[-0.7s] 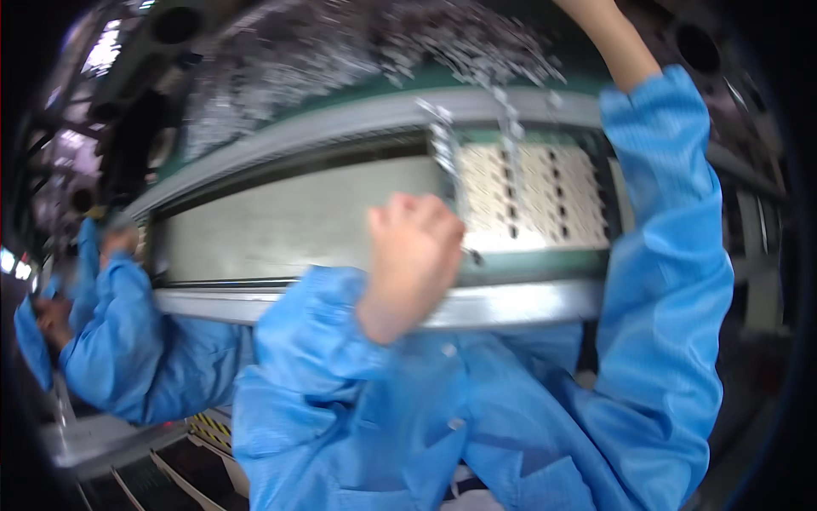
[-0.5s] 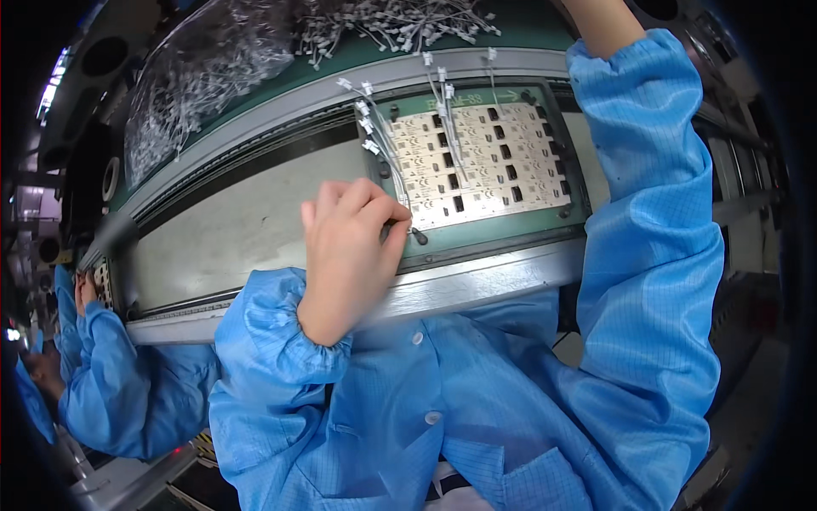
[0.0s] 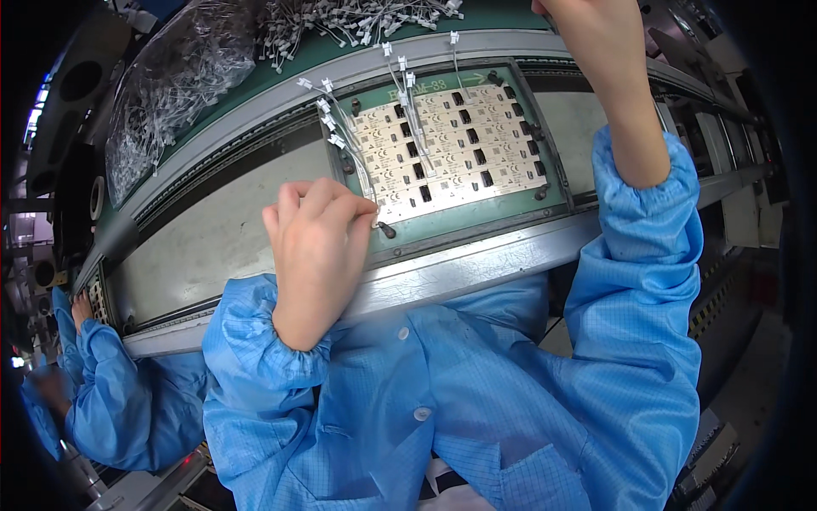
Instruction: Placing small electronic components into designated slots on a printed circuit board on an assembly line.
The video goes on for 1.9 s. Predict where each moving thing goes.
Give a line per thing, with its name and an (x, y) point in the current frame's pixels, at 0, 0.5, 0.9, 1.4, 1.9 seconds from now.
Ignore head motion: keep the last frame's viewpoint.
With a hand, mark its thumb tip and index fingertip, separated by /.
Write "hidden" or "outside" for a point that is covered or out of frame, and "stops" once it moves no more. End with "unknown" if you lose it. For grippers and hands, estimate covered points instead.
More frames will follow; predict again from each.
small electronic component: hidden (509, 70) (473, 146) (442, 185) (453, 190)
left hand: (365, 217)/(367, 214) (360, 224)/(374, 203) (366, 237)/(376, 215) (313, 162)/(317, 140) (329, 175)/(330, 157)
right hand: outside (536, 64)/(515, 43) (489, 161)/(486, 149) (455, 189)/(454, 180) (469, 193)/(465, 189)

